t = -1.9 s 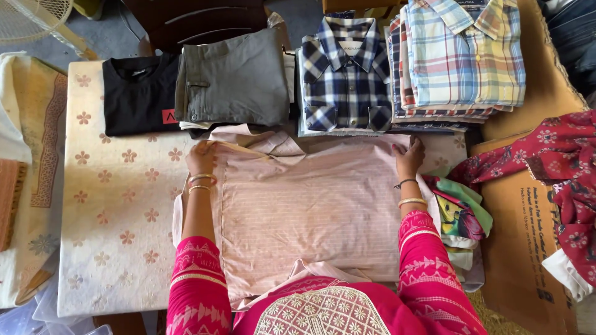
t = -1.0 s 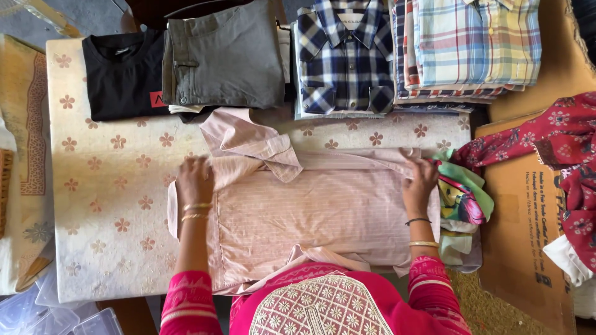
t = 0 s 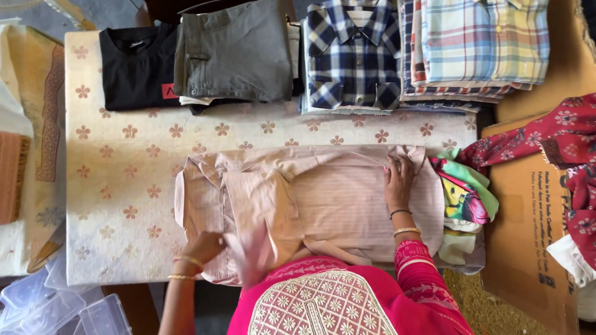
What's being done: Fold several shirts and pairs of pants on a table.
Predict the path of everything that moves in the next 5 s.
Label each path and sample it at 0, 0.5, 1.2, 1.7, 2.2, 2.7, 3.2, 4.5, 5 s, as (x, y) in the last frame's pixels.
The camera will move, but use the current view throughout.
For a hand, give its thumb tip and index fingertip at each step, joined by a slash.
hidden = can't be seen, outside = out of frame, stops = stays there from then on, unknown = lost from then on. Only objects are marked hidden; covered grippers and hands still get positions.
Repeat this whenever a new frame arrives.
left hand: (228, 241)/(226, 239) (238, 186)/(226, 189) (214, 184)/(209, 185) (206, 165)/(203, 167) (227, 188)/(210, 190) (214, 197)/(211, 206) (201, 164)/(195, 172) (195, 168)/(192, 169) (180, 151)/(179, 148)
right hand: (385, 170)/(389, 156) (394, 174)/(390, 164) (402, 184)/(404, 188) (411, 161)/(421, 153) (408, 176)/(407, 167) (408, 201)/(412, 196) (406, 168)/(411, 160) (435, 162)/(441, 160) (443, 134)/(445, 128)

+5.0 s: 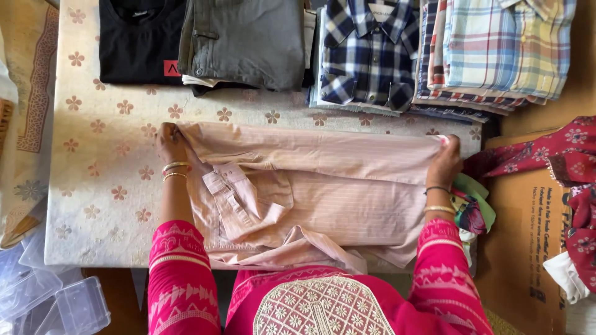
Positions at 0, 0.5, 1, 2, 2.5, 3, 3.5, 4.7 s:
left hand: (176, 132)/(175, 128) (235, 191)/(206, 180) (247, 228)/(244, 218) (340, 271)/(354, 264) (282, 164)/(278, 156) (239, 150)/(219, 128) (242, 148)/(225, 126) (230, 135)/(199, 117)
right hand: (447, 144)/(450, 138) (387, 162)/(393, 152) (373, 172)/(381, 158) (377, 176)/(384, 161) (376, 177)/(383, 162) (377, 175)/(385, 163) (337, 153)/(355, 129) (418, 147)/(448, 138)

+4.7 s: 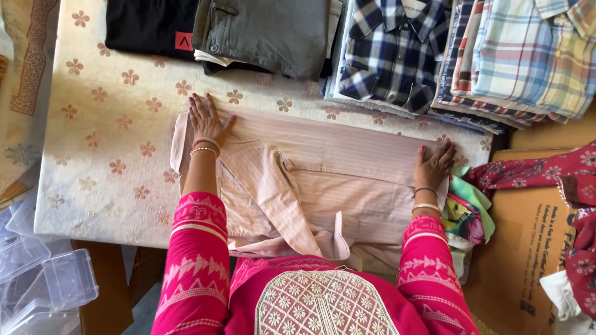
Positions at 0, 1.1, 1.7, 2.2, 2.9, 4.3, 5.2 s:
left hand: (235, 115)/(205, 93) (238, 146)/(241, 136) (227, 125)/(227, 122) (224, 118)/(226, 114) (220, 121)/(214, 123) (238, 130)/(216, 108) (232, 145)/(218, 121)
right hand: (423, 147)/(454, 140) (420, 179)/(414, 179) (429, 167)/(433, 161) (443, 171)/(453, 160) (300, 195)/(299, 181) (398, 157)/(416, 139) (392, 172)/(413, 155)

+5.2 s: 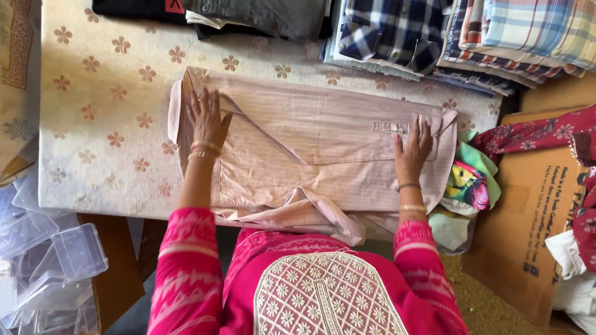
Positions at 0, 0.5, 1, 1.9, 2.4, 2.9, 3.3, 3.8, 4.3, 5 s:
pale pink striped long-sleeve shirt: (312, 154) (301, 159) (308, 161) (315, 145) (320, 144) (317, 142) (318, 142) (322, 144) (314, 142) (318, 139)
left hand: (232, 113)/(216, 88) (214, 215)/(196, 214) (219, 214)/(216, 222) (246, 184)/(241, 159) (221, 161)/(213, 141) (204, 151)/(201, 150) (208, 151)/(198, 149) (201, 159)/(195, 159) (197, 158)/(192, 160) (301, 197)/(304, 173)
right hand: (395, 135)/(417, 117) (400, 226)/(426, 221) (423, 228)/(423, 224) (341, 241)/(357, 219) (402, 129)/(382, 120) (430, 175)/(451, 164) (423, 176)/(436, 172) (425, 183)/(438, 177) (436, 178)/(441, 177) (314, 196)/(316, 172)

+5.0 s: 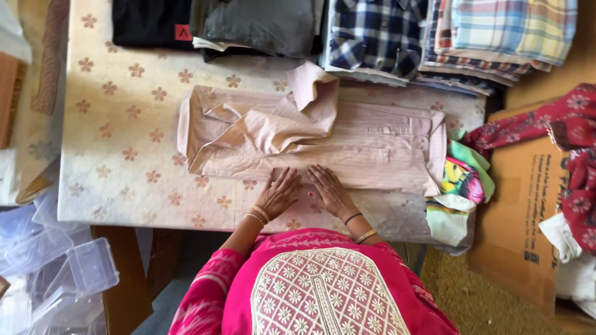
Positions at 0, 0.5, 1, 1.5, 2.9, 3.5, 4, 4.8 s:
pale pink striped long-sleeve shirt: (312, 140) (312, 140) (305, 140) (303, 138) (293, 141) (302, 137) stops
left hand: (296, 196)/(298, 172) (227, 171)/(208, 148) (202, 152)/(196, 148) (195, 141)/(190, 141) (228, 172)/(217, 152) (230, 170)/(219, 150) (229, 166)/(218, 149) (227, 168)/(226, 164)
right hand: (307, 192)/(308, 168) (387, 168)/(406, 149) (370, 157)/(373, 138) (372, 145)/(376, 141) (301, 100)/(284, 73) (441, 118)/(438, 112) (426, 145)/(432, 141) (416, 164)/(430, 160)

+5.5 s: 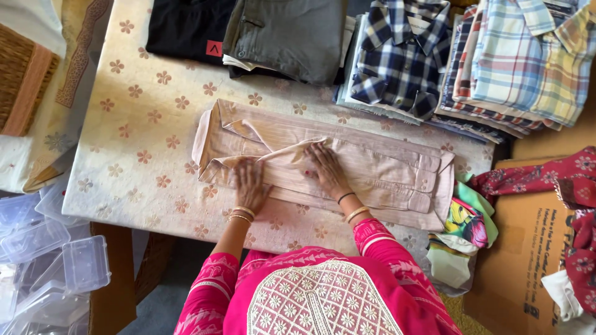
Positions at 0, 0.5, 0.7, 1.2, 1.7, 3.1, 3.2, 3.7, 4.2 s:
left hand: (275, 185)/(262, 161) (255, 165)/(252, 154) (252, 168)/(250, 155) (251, 160)/(247, 153) (283, 177)/(278, 156) (246, 169)/(225, 148) (245, 169)/(225, 149) (264, 186)/(254, 162) (235, 196)/(225, 177)
right hand: (304, 171)/(306, 146) (304, 177)/(312, 151) (349, 172)/(362, 147) (352, 189)/(366, 165) (376, 178)/(393, 163) (375, 182)/(389, 166) (375, 183)/(389, 167) (372, 186)/(387, 170) (376, 191)/(390, 176)

